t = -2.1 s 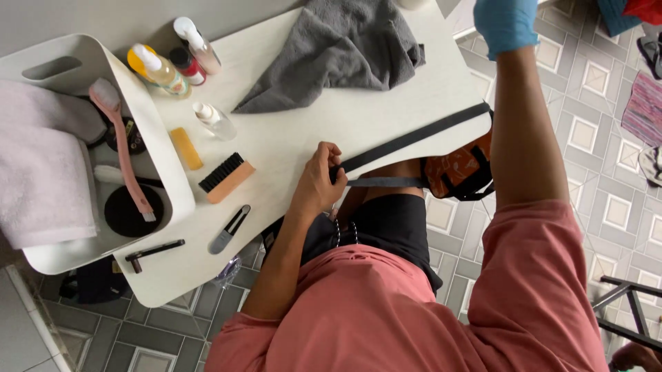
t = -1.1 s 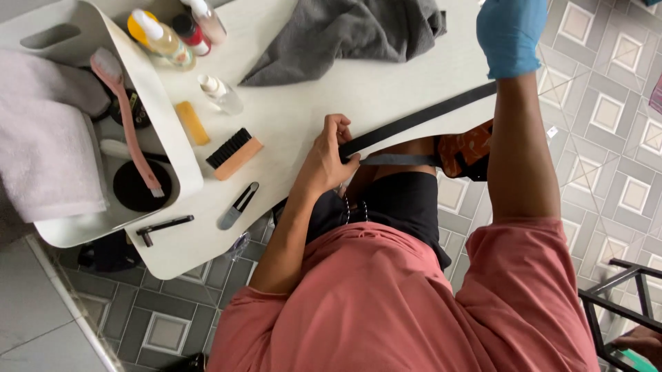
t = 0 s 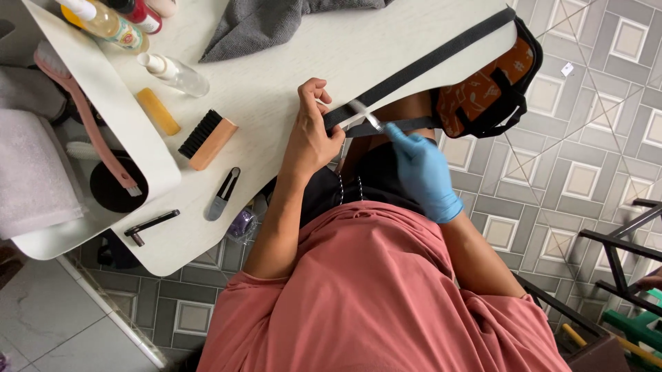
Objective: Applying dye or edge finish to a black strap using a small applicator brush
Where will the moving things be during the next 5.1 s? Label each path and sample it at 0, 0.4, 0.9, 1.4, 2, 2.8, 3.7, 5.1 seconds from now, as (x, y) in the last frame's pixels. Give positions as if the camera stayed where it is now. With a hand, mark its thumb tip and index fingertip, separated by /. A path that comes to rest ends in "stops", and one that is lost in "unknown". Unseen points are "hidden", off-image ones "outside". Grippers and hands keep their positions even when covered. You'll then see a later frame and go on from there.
black and orange bag with black strap: (484, 91) (494, 91) (488, 97) (483, 100) (497, 87) (494, 91) (490, 90) (526, 85)
clear toothbrush with white bristles: (372, 120) (399, 104) (518, 54) (508, 43) (385, 118) (377, 133) (375, 114) (389, 36)
left hand: (333, 131)/(322, 85) (332, 129)/(324, 89) (333, 127)/(327, 91) (332, 129)/(324, 89) (330, 128)/(322, 88) (329, 129)/(322, 90) (329, 129)/(321, 90) (332, 128)/(326, 103)
right hand: (402, 139)/(392, 119) (422, 123)/(415, 99) (506, 87)/(504, 66) (496, 80)/(493, 58) (416, 129)/(406, 110) (407, 134)/(400, 114) (400, 133)/(393, 113) (462, 95)/(480, 50)

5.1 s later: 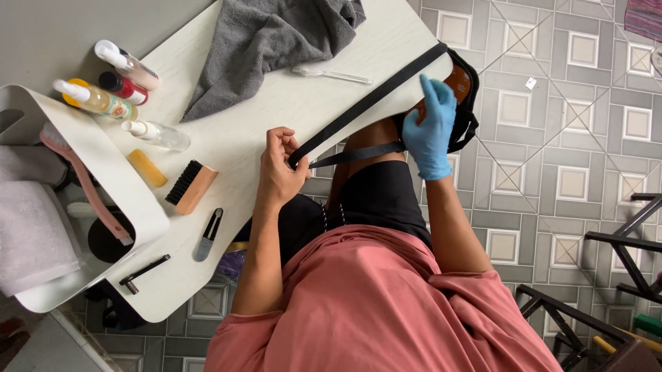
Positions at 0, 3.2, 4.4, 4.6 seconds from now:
black and orange bag with black strap: (458, 98) (510, 200) (445, 205) (438, 199)
left hand: (301, 158)/(291, 136) (511, 67)/(509, 64) outside (660, 5)/outside

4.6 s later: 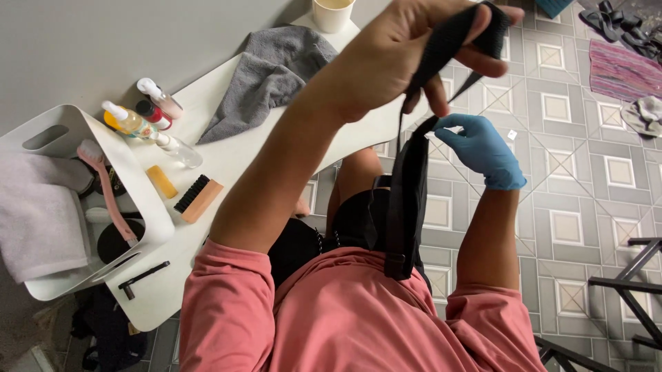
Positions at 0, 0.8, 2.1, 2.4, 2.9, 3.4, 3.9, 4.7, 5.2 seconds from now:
black and orange bag with black strap: (409, 196) (390, 204) (438, 156) (426, 147) (426, 145) (417, 154) (418, 154) (412, 146) (394, 142)
left hand: (476, 17)/(517, 16) (423, 42)/(451, 46) (331, 134)/(344, 124) (309, 125)/(319, 132) (298, 127)/(307, 134) (320, 149)/(315, 143) (293, 151)/(298, 163) (278, 163)/(287, 154) (269, 170)/(278, 159)
right hand: (436, 130)/(435, 135) (390, 143)/(384, 137) (447, 94)/(453, 111) (425, 92)/(435, 105) (437, 99)/(436, 93) (432, 116)/(421, 94) (436, 112)/(422, 90) (327, 202)/(320, 182) (333, 185)/(337, 177)

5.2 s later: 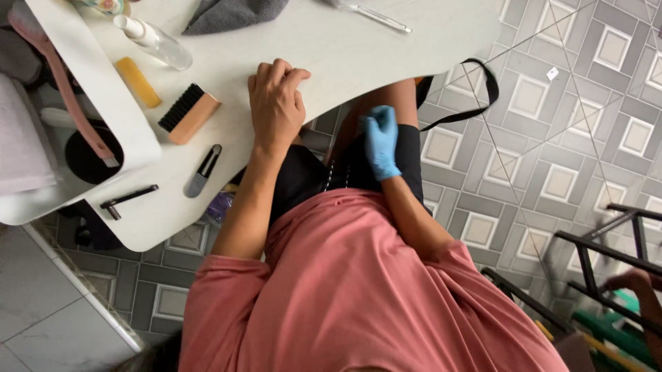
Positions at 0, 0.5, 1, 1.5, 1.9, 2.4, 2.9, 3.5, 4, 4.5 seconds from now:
black and orange bag with black strap: (455, 95) (467, 95) (478, 95) (489, 95) (512, 111) (516, 154) (530, 170) (486, 197) (501, 206) (536, 201)
left hand: (300, 103)/(313, 92) (313, 105)/(330, 94) (323, 95)/(340, 87) (334, 96)/(353, 87) (512, 169)/(516, 82) (436, 206)/(483, 158) (443, 220)/(503, 173) (496, 182)/(515, 110) (482, 168)/(505, 169) (469, 168)/(488, 155)
right hand: (366, 130)/(373, 121) (447, 152)/(457, 148) (412, 98)/(426, 95) (412, 147)/(422, 136) (413, 203)/(416, 190) (579, 140)/(568, 79) outside (486, 155)/(488, 154) (492, 167)/(500, 148) (518, 171)/(515, 155)

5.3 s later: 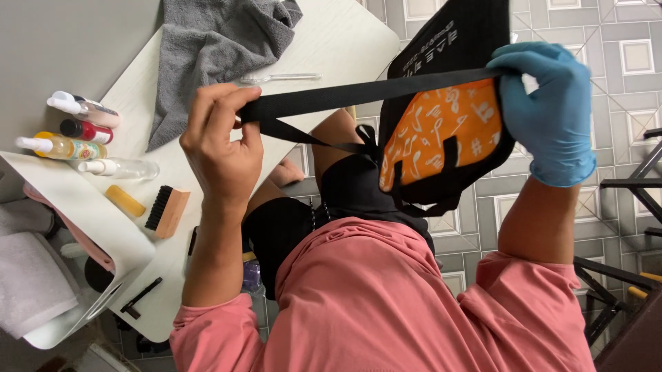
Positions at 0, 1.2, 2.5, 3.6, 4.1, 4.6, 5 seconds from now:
black and orange bag with black strap: (447, 119) (421, 122) (428, 98) (412, 121) (405, 118) (406, 117) (423, 107)
left hand: (232, 116)/(259, 93) (223, 149)/(235, 166) (234, 136)/(236, 167) (390, 128)/(397, 114) (385, 135)/(380, 128) (377, 133)/(378, 126) (400, 63)/(404, 74)
right hand: (514, 79)/(490, 69) (498, 63)/(493, 55) (456, 45)/(449, 43) (407, 115)/(401, 111) (405, 123)/(398, 117) (406, 123)/(401, 119) (460, 50)/(434, 46)

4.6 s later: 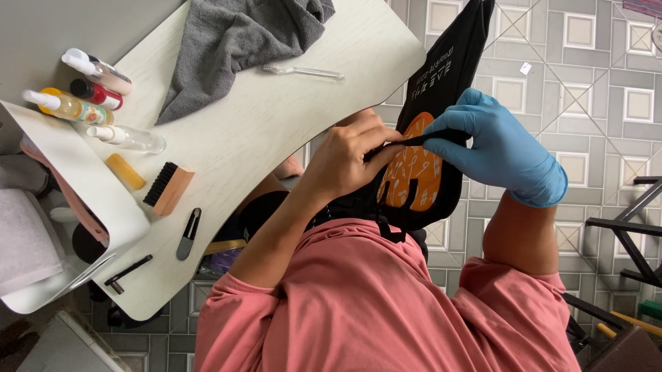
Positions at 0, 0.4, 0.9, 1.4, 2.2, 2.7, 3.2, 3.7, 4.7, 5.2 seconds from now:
black and orange bag with black strap: (431, 134) (444, 125) (444, 106) (425, 84) (481, 174) (466, 163) (479, 108) (456, 32) (427, 20) (408, 20)
left hand: (401, 146)/(402, 139) (432, 80)/(432, 90) (447, 30)/(445, 49) (451, 48)/(447, 60) (510, 106)/(534, 97) (492, 94)/(495, 115) (364, 92)/(375, 102) (300, 116)/(312, 107) (283, 141)/(297, 127) (281, 146)/(300, 132)
right hand: (429, 140)/(425, 135) (489, 75)/(464, 67) (490, 53)/(486, 49) (444, 72)/(437, 72) (493, 154)/(499, 152) (484, 135)/(487, 139) (508, 86)/(505, 68) (430, 43)/(423, 29) (403, 61)/(409, 34) (339, 114)/(352, 79)

